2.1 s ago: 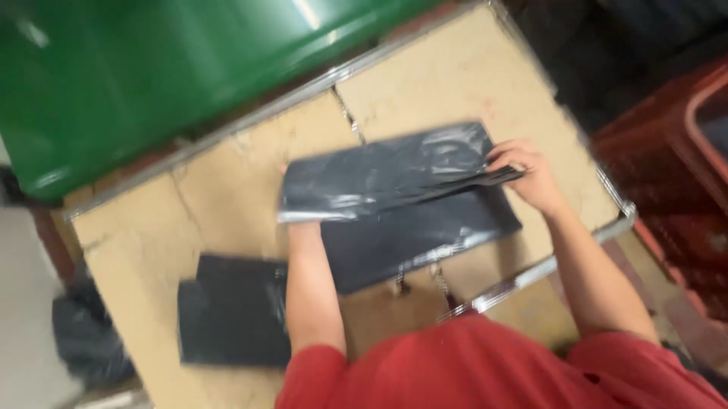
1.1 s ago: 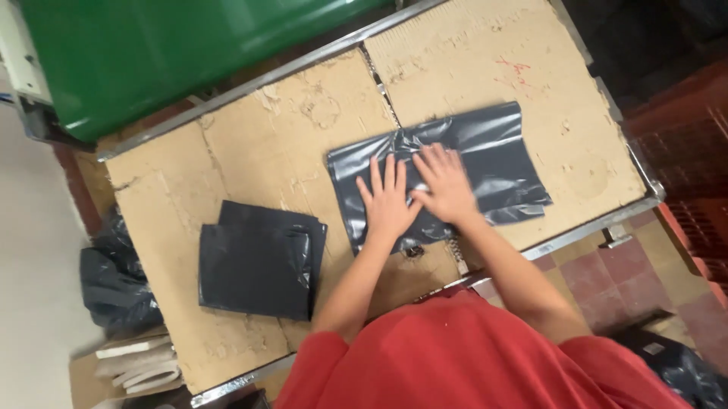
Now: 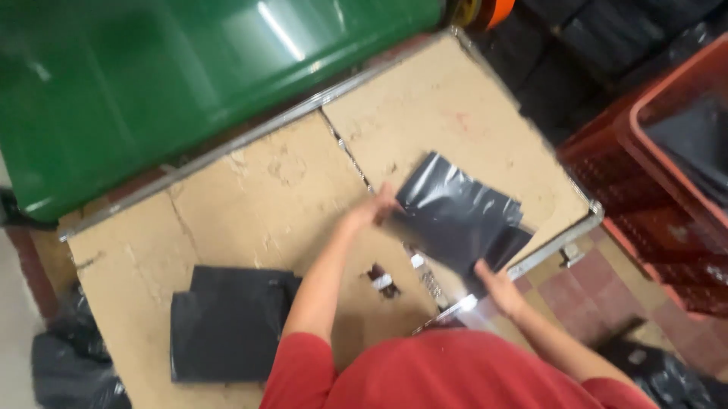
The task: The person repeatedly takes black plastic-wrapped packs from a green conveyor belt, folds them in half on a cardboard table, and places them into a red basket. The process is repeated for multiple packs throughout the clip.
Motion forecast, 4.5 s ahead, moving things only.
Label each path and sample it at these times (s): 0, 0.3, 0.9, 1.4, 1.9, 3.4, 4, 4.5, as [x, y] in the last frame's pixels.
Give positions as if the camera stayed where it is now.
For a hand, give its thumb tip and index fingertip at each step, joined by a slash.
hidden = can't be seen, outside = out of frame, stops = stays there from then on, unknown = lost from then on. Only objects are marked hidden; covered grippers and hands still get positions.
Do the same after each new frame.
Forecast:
black plastic bag pack: [461, 218] [460, 214] [464, 233] [427, 234] [266, 306] [331, 258] outside outside
black plastic bag pack: [230, 325] [230, 325] [230, 325] [246, 314] [246, 318] hidden hidden hidden
left hand: [393, 186]/[407, 212] [405, 204]/[393, 209] [434, 232]/[425, 227] [168, 338]/[150, 337] [192, 286]/[187, 285] [297, 251]/[258, 232] [727, 241]/[721, 237] [726, 190]/[709, 187]
right hand: [470, 260]/[471, 258] [482, 238]/[479, 246] [477, 216]/[479, 183] [453, 221]/[465, 216] [282, 277]/[288, 269] [365, 245]/[361, 226] outside outside

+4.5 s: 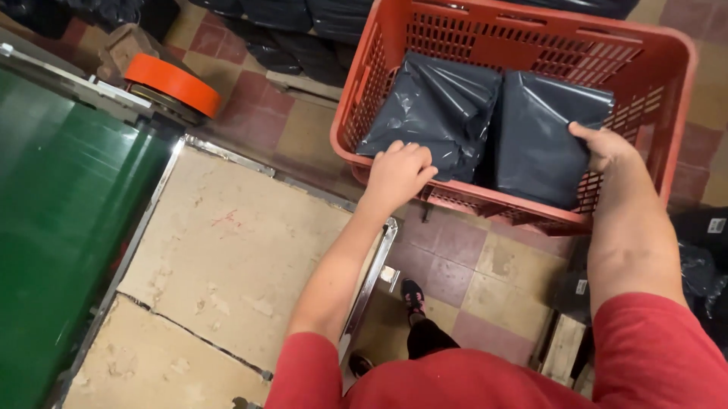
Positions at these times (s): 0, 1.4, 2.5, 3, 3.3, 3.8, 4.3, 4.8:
black plastic bag pack: hidden [143, 175] [268, 209] stops
left hand: [430, 169]/[418, 173] outside outside outside outside outside outside outside
right hand: [566, 126]/[563, 127] [128, 297]/[135, 292] outside outside outside outside [131, 361]/[132, 359] [111, 365]/[121, 348]

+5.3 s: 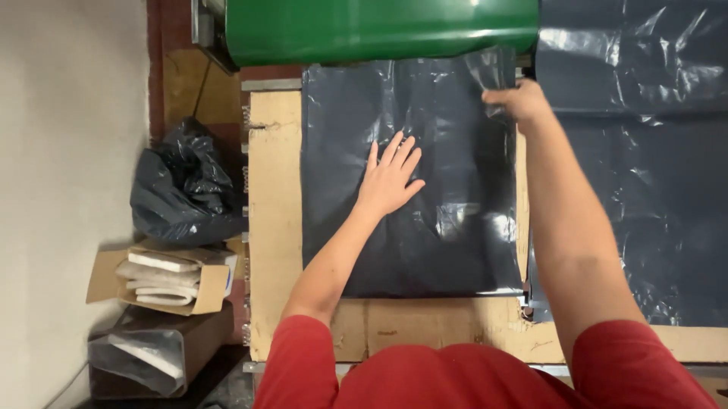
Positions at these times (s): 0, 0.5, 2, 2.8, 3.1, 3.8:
black plastic bag pack: [409, 182] [405, 234] [407, 259] [380, 271] [392, 281] [392, 281]
black plastic bag pack: [643, 148] [643, 148] [643, 148] [643, 148] [570, 185] [556, 166]
left hand: [422, 182]/[418, 152] [329, 200]/[330, 201] [375, 349]/[362, 339] [349, 259]/[333, 248] [554, 336]/[562, 310] [578, 347]/[585, 312]
right hand: [480, 102]/[491, 93] [493, 249]/[490, 245] [386, 344]/[380, 315] [578, 315]/[576, 309] outside [722, 269]/outside

